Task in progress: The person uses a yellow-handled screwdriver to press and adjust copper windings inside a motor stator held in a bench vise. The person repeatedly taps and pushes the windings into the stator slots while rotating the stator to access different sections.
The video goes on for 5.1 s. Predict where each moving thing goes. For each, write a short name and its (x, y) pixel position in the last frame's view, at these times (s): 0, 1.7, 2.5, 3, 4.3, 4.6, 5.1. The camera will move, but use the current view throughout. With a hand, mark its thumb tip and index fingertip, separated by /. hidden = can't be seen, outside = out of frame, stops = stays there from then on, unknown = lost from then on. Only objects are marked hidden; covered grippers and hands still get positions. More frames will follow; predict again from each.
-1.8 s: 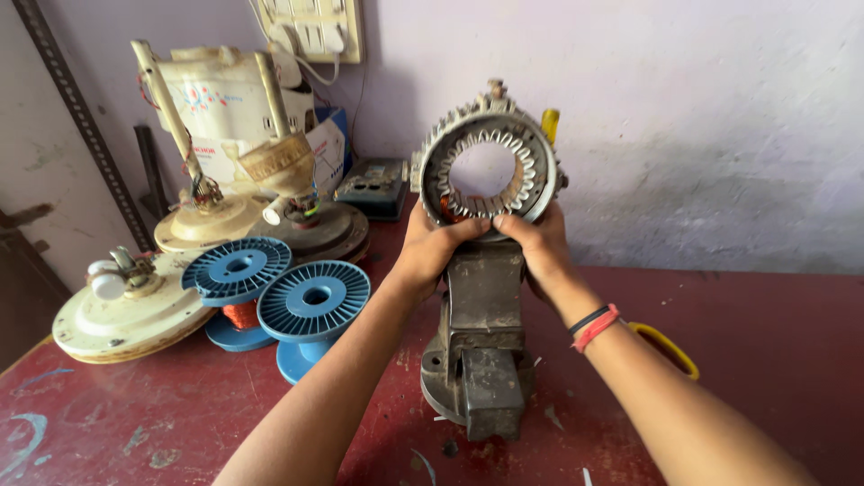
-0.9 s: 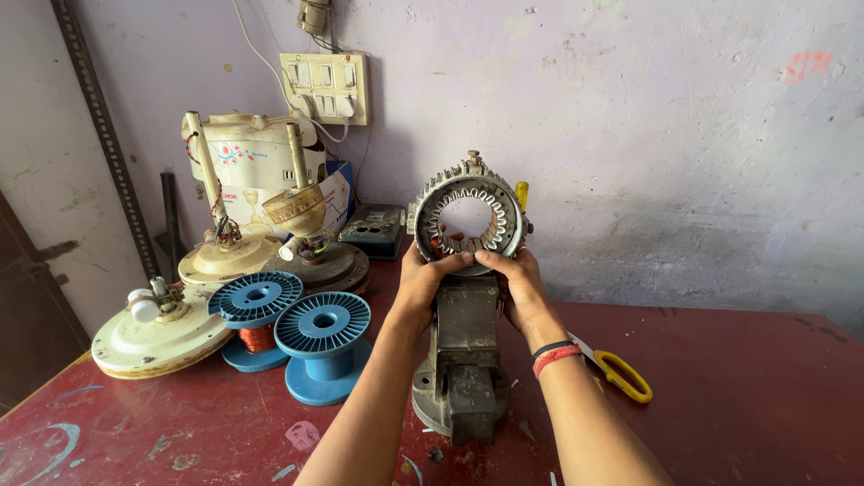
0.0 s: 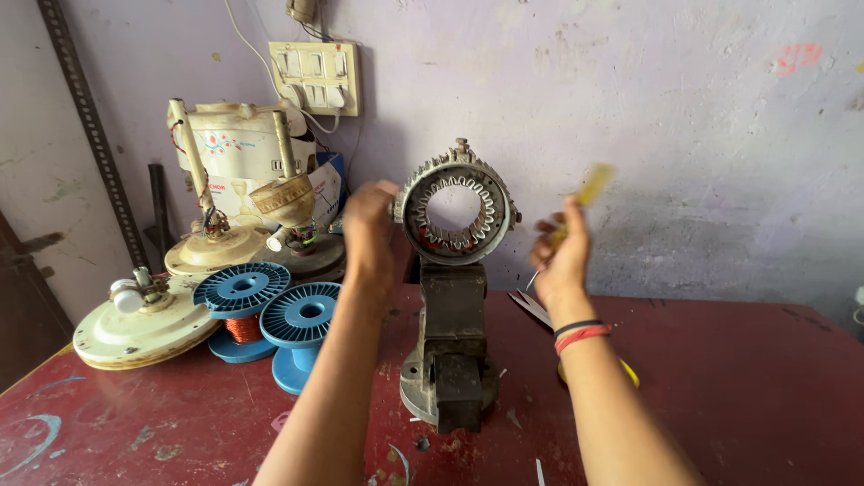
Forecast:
yellow-handled screwdriver: (572, 216) (635, 200) (641, 192) (592, 168) (515, 217) (495, 250) (466, 309)
left hand: (393, 190)/(378, 186) (0, 154)/(48, 171) (156, 170)/(171, 181) (451, 240)/(428, 221) (456, 259)/(443, 230) (453, 257)/(441, 229) (448, 257)/(435, 229)
right hand: (573, 200)/(560, 219) (599, 187)/(593, 207) (609, 174)/(584, 187) (562, 160)/(533, 191) (463, 245)/(468, 240) (453, 249)/(460, 249) (435, 263)/(441, 263)

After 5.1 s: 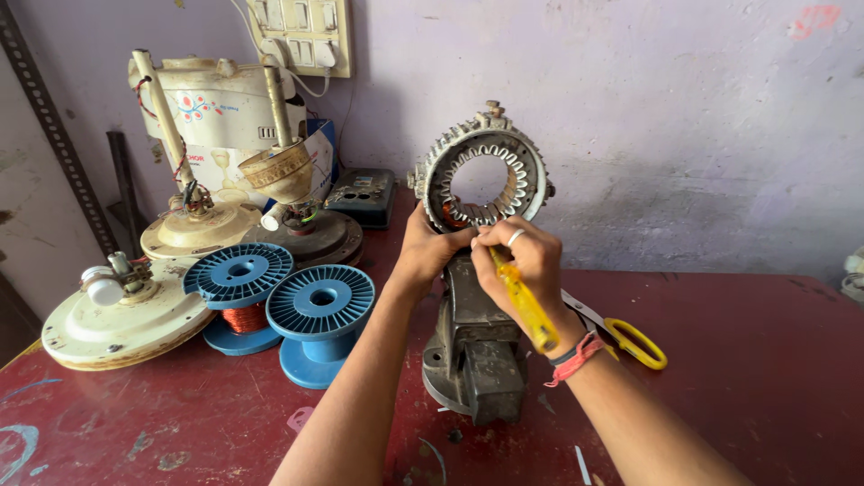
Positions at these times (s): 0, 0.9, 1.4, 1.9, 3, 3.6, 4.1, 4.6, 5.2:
yellow-handled screwdriver: (514, 288) (635, 197) (544, 145) (540, 181) (557, 166) (521, 155) (533, 148) (600, 235) (611, 250)
left hand: (479, 231)/(461, 200) (491, 235)/(470, 199) (483, 227)/(468, 201) (482, 228)/(465, 201) (489, 229)/(466, 199) (493, 233)/(465, 200) (493, 231)/(468, 195) (494, 232)/(471, 197) (461, 212)/(457, 196)
right hand: (478, 239)/(486, 238) (537, 196)/(530, 183) (506, 196)/(512, 193) (500, 216)/(502, 215) (506, 203)/(508, 200) (498, 194)/(501, 197) (505, 193)/(506, 189) (525, 227)/(530, 226) (538, 219)/(527, 208)

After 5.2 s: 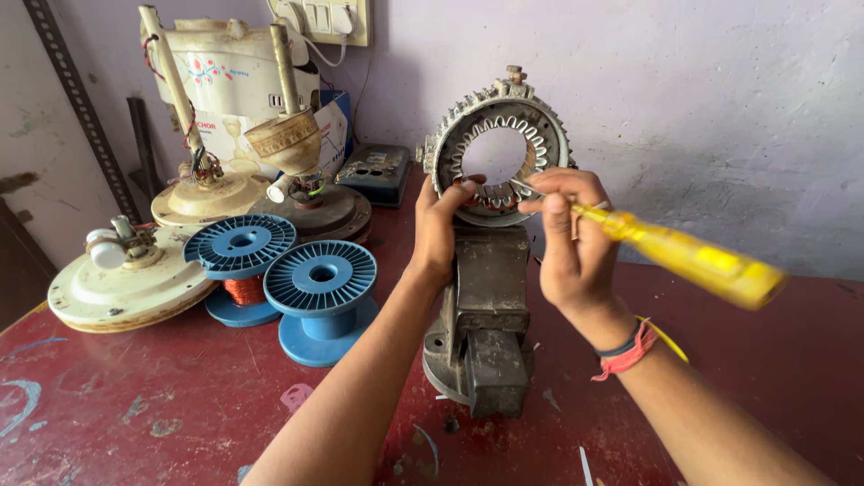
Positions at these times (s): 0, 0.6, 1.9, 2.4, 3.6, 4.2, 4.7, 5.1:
yellow-handled screwdriver: (637, 235) (590, 156) (575, 261) (554, 284) (628, 220) (628, 114) (593, 124) (577, 155)
left hand: (472, 189)/(470, 172) (447, 183)/(444, 172) (470, 192)/(465, 170) (471, 191)/(466, 168) (476, 199)/(471, 169) (495, 207)/(470, 165) (493, 210)/(478, 174) (491, 209)/(479, 175)
right hand: (554, 196)/(543, 185) (504, 175)/(512, 175) (510, 215)/(518, 214) (505, 220)/(513, 221) (548, 170)/(563, 165) (543, 167)/(542, 163) (520, 176)/(524, 173) (512, 189)/(517, 189)

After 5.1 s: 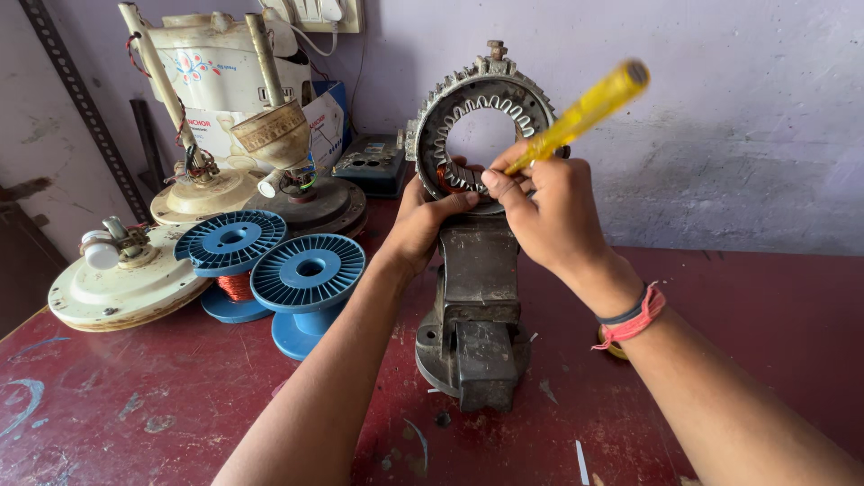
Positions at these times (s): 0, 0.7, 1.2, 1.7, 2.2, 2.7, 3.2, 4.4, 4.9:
yellow-handled screwdriver: (556, 135) (600, 130) (551, 117) (573, 209) (583, 124) (531, 113) (624, 73) (540, 148) (517, 154)
right hand: (489, 174)/(495, 174) (515, 168)/(515, 171) (496, 170)/(500, 171) (499, 199)/(502, 198) (512, 168)/(512, 170) (492, 168)/(496, 170) (551, 138)/(538, 138) (491, 188)/(488, 201) (497, 190)/(503, 205)

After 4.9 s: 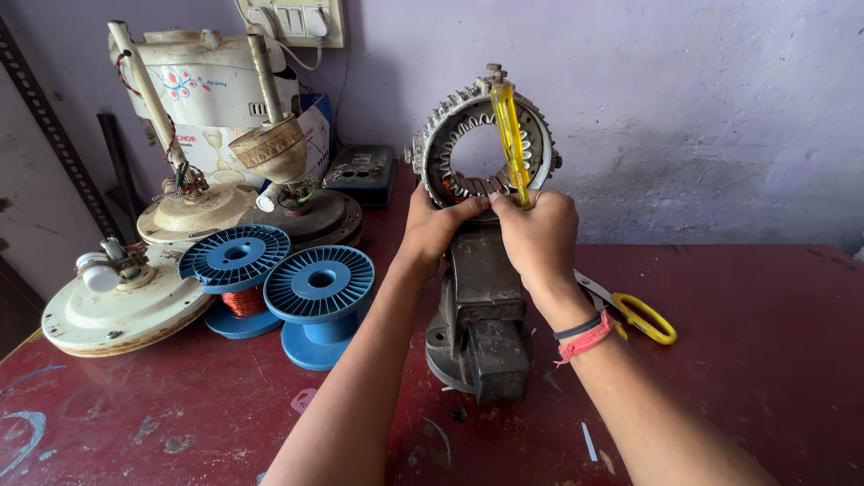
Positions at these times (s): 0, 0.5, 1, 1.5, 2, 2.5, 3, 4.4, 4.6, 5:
yellow-handled screwdriver: (516, 162) (516, 172) (491, 212) (496, 234) (491, 224) (488, 212) (672, 127) (563, 117) (552, 125) (551, 136)
left hand: (485, 201)/(475, 181) (482, 201)/(477, 181) (477, 197)/(479, 188) (478, 199)/(476, 186) (479, 199)/(478, 187) (484, 203)/(476, 182) (491, 210)/(474, 178) (468, 190)/(465, 178) (468, 191)/(465, 179) (481, 200)/(466, 177)
right hand: (499, 196)/(504, 210) (514, 202)/(519, 193) (520, 203)/(493, 190) (520, 205)/(494, 199) (519, 202)/(496, 191) (514, 209)/(496, 198) (590, 112)/(555, 127) (500, 168)/(506, 171) (496, 172)/(502, 175) (499, 175)/(509, 179)

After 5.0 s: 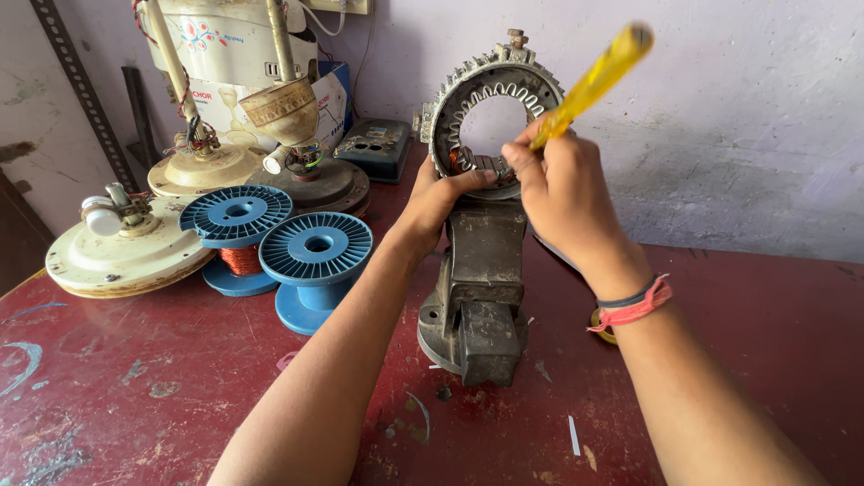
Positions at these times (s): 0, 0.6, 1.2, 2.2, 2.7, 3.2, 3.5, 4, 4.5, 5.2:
yellow-handled screwdriver: (567, 111) (650, 178) (581, 192) (597, 129) (554, 184) (591, 176) (579, 176) (573, 191) (591, 156) (595, 155)
left hand: (488, 177)/(476, 153) (494, 184)/(475, 151) (496, 184)/(475, 149) (447, 148)/(458, 162) (454, 151)/(462, 153) (466, 159)/(445, 129) (465, 160)/(440, 131) (456, 163)/(441, 132) stops
right hand: (507, 148)/(517, 155) (571, 166)/(569, 170) (517, 174)/(526, 180) (524, 131)/(519, 138) (489, 165)/(492, 171) (524, 160)/(518, 168) (514, 161)/(508, 166) (505, 165)/(499, 168) (539, 135)/(520, 143) (543, 131)/(522, 150)

